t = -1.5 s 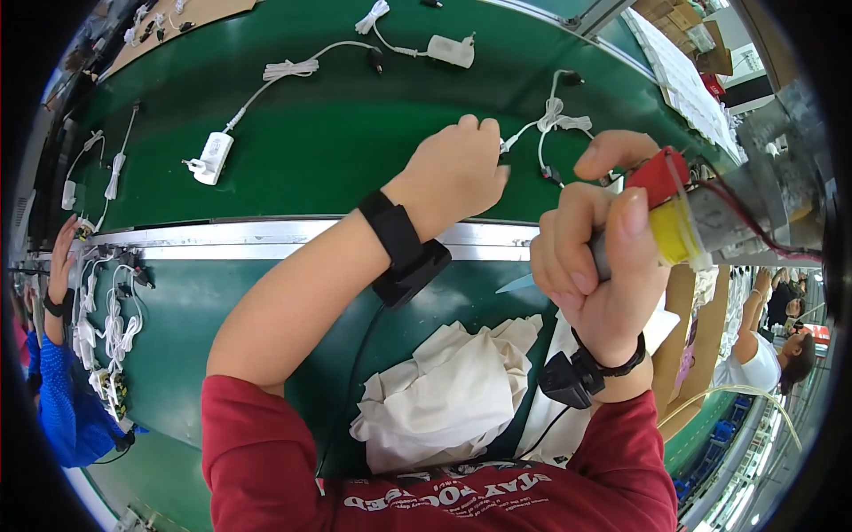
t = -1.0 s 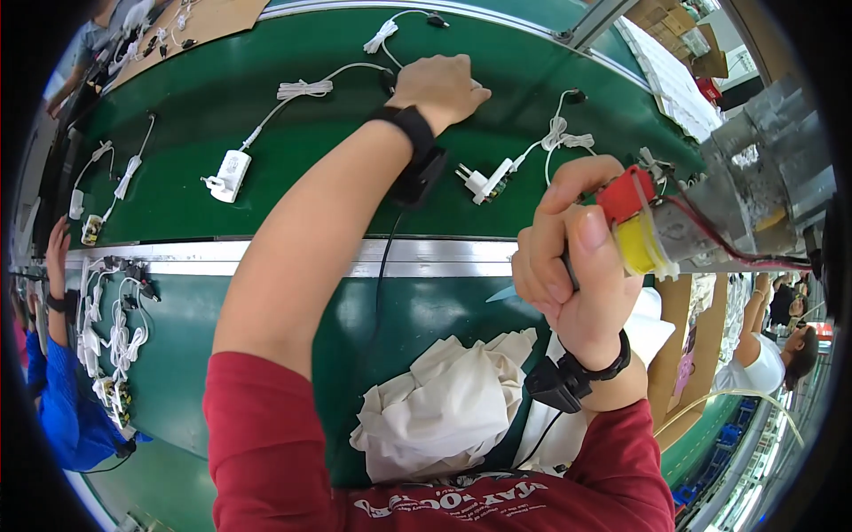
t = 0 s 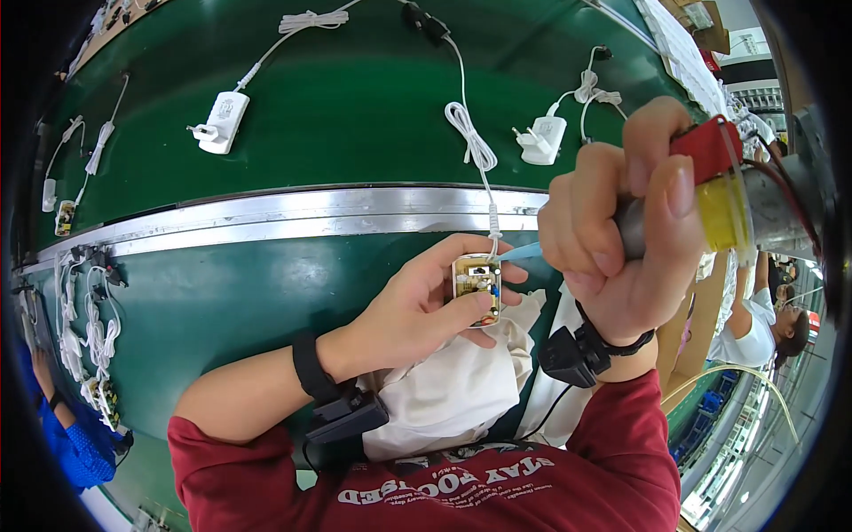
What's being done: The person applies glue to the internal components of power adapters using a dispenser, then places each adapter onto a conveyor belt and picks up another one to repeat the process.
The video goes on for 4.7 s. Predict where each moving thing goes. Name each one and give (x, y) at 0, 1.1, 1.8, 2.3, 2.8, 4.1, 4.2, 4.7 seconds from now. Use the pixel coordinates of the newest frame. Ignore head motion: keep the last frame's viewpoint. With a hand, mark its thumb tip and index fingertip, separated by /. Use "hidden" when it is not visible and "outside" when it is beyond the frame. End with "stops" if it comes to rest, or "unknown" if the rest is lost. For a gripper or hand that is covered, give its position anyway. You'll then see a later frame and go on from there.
glue dispenser with blue nozzle: (719, 213) (623, 213) (603, 225) (701, 208) (746, 158) (748, 270) (707, 301) (566, 351)
white power adapter with cord: (477, 289) (417, 247) (423, 251) (468, 118) (460, 114) stops
white power adapter with cord: (222, 121) (222, 121) (222, 121) (222, 121) (319, 116) (350, 296) (322, 284) (290, 286)
left hand: (490, 300)/(507, 250) (425, 244)/(449, 211) (417, 246)/(449, 213) (472, 165)/(463, 122) (332, 101)/(352, 101) (397, 295)/(423, 250) (374, 277)/(405, 235) (351, 271)/(386, 234)
right hand: (696, 139)/(632, 154) (606, 136)/(524, 141) (572, 194)/(508, 162) (641, 188)/(539, 157) (665, 95)/(554, 101) (646, 28)/(496, 86) (604, 102)/(461, 130) (294, 334)/(369, 193)

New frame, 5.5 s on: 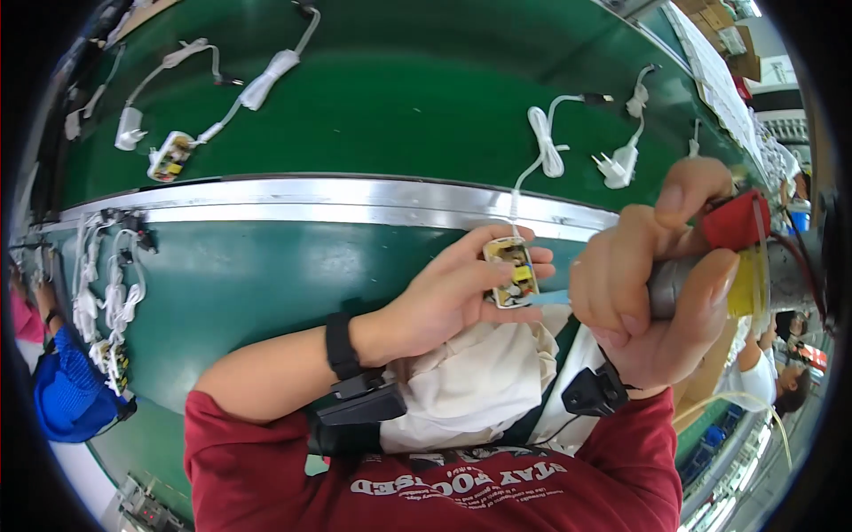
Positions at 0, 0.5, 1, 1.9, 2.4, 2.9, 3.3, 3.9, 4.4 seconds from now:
glue dispenser with blue nozzle: (743, 282) (773, 233) (808, 218) (776, 221) (759, 230) (741, 209) (729, 203) (733, 208) (794, 191)
white power adapter with cord: (511, 271) (480, 81) (594, 77) stops
white power adapter with cord: (170, 156) (170, 156) (303, 101) (535, 308) (519, 276) (513, 265) (521, 269) (527, 265) (484, 194)
left hand: (513, 260)/(533, 234) (463, 125)/(452, 65) (282, 99)/(302, 107) (547, 323)/(559, 268) (526, 281)/(535, 238) (516, 267)/(526, 228) (513, 270)/(534, 232) (516, 268)/(537, 230) (511, 179)/(523, 165)
right hand: (741, 260)/(665, 201) (754, 187)/(678, 170) (781, 177)/(716, 163) (758, 175)/(694, 172) (771, 170)/(697, 179) (752, 174)/(678, 179) (754, 211)/(667, 186) (753, 222)/(662, 184) (785, 151)/(649, 104)

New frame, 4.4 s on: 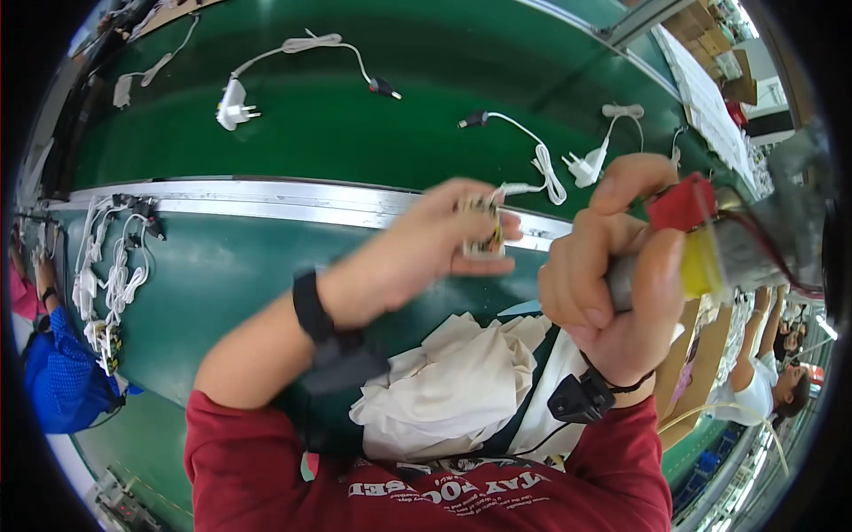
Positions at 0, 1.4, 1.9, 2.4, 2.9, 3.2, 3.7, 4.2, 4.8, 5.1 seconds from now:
glue dispenser with blue nozzle: (706, 259) (750, 262) (714, 249) (703, 245) (673, 264) (682, 263) (662, 282) (698, 269) (698, 299) (696, 282)
white power adapter with cord: (479, 226) (645, 190) stops
white power adapter with cord: (234, 104) (423, 263) (510, 319) (505, 310) (489, 286) (489, 285) (497, 290) (503, 292) (537, 66) (494, 130)
left hand: (504, 213)/(517, 200) (445, 218)/(446, 201) (511, 331)/(526, 286) (508, 324)/(524, 282) (489, 290)/(507, 255) (488, 285)/(506, 253) (485, 278)/(515, 254) (494, 279)/(518, 256) (534, 96)/(541, 59) (407, 81)/(420, 13)
right hand: (694, 233)/(605, 183) (721, 209)/(654, 190) (691, 194)/(636, 192) (691, 194)/(635, 196) (697, 246)/(624, 240) (702, 230)/(634, 232) (641, 248)/(574, 239) (644, 247)/(584, 225) (668, 285)/(605, 241) (662, 265)/(614, 228)

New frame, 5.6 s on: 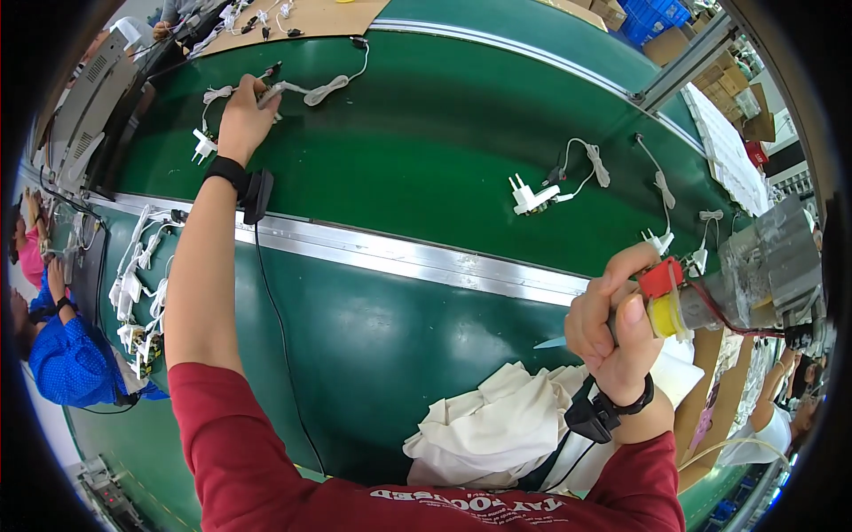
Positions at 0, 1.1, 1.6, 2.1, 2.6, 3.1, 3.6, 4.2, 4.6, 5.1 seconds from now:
glue dispenser with blue nozzle: (679, 311) (667, 287) (627, 296) (606, 288) (579, 298) (549, 288) (547, 275) (565, 251) (558, 274) (571, 288)
white power adapter with cord: (260, 98) (466, 319) (484, 349) (474, 343) (453, 329) (443, 313) (463, 302) (467, 294) (424, 159) (415, 182)
left hand: (278, 97)/(263, 85) (456, 281)/(479, 273) (492, 354)/(509, 323) (484, 355)/(502, 317) (467, 337)/(485, 305) (453, 315)/(474, 286) (459, 302)/(484, 277) (463, 295)/(485, 269) (479, 155)/(493, 119) (387, 139)/(362, 105)
right hand: (636, 307)/(608, 283) (621, 257)/(597, 254) (590, 261)/(562, 247) (579, 242)/(553, 253) (556, 255)/(524, 245) (518, 271)/(506, 259) (516, 269)/(510, 251) (535, 243)/(515, 226) (499, 256)/(482, 232) (490, 264)/(480, 244)

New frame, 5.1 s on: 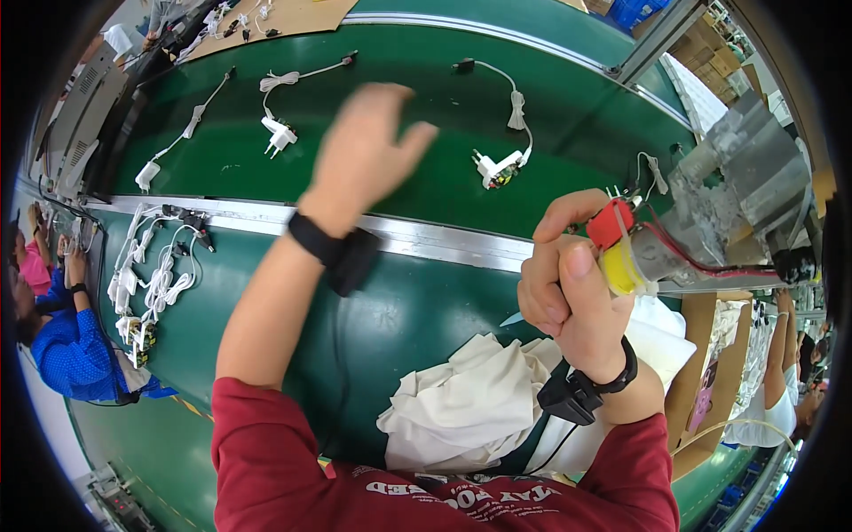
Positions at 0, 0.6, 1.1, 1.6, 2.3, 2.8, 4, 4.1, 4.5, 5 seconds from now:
glue dispenser with blue nozzle: (635, 262) (653, 231) (630, 218) (616, 227) (597, 247) (595, 240) (629, 231) (636, 231) (620, 185) (585, 145)
white power adapter with cord: (278, 134) (415, 222) (489, 315) (490, 323) (478, 302) (480, 300) (493, 144) (496, 121) (470, 152) (470, 152)
left hand: (425, 134)/(402, 98) (406, 200)/(414, 187) (500, 320)/(512, 288) (500, 331)/(513, 294) (483, 303)/(496, 274) (483, 298)/(496, 272) (500, 159)/(510, 130) (505, 126)/(513, 98) (419, 196)/(429, 151) (553, 474)/(572, 458)
right hand: (579, 239)/(548, 229) (606, 203)/(571, 202) (586, 192)/(563, 194) (586, 193)/(564, 211) (574, 234)/(552, 241) (576, 218)/(553, 224) (595, 223)/(555, 205) (593, 220)/(554, 204) (579, 180)/(562, 182) (561, 168)/(549, 151)

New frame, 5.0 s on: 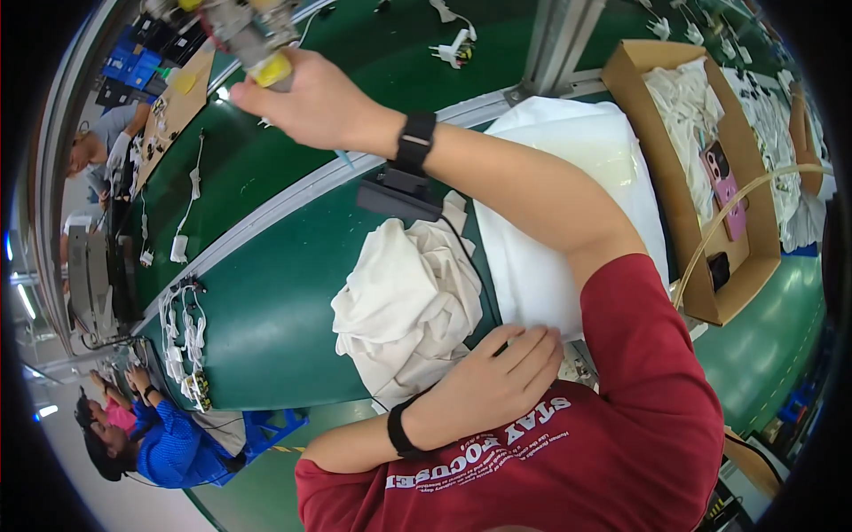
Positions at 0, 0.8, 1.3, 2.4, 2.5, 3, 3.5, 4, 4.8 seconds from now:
glue dispenser with blue nozzle: (264, 60) (215, 88) (234, 68) (212, 94) (215, 102) (210, 140) (182, 171) (198, 171) (201, 180)
white power adapter with cord: (178, 247) (178, 247) (178, 247) (322, 226) (329, 228) (335, 234) (341, 234) (323, 225) (322, 222)
left hand: (536, 371)/(556, 344) (558, 325)/(556, 301) (195, 260)/(183, 241) (310, 218)/(323, 194) (321, 222)/(333, 193) (324, 237)/(332, 198) (328, 237)/(336, 200) (310, 223)/(318, 193) (292, 219)/(321, 187)
right hand: (237, 99)/(255, 86) (196, 139)/(213, 124) (218, 99)/(226, 111) (194, 108)/(203, 119) (200, 115)/(210, 125) (202, 129)/(225, 140) (174, 156)/(195, 163) (194, 163)/(220, 165) (195, 174)/(220, 168)

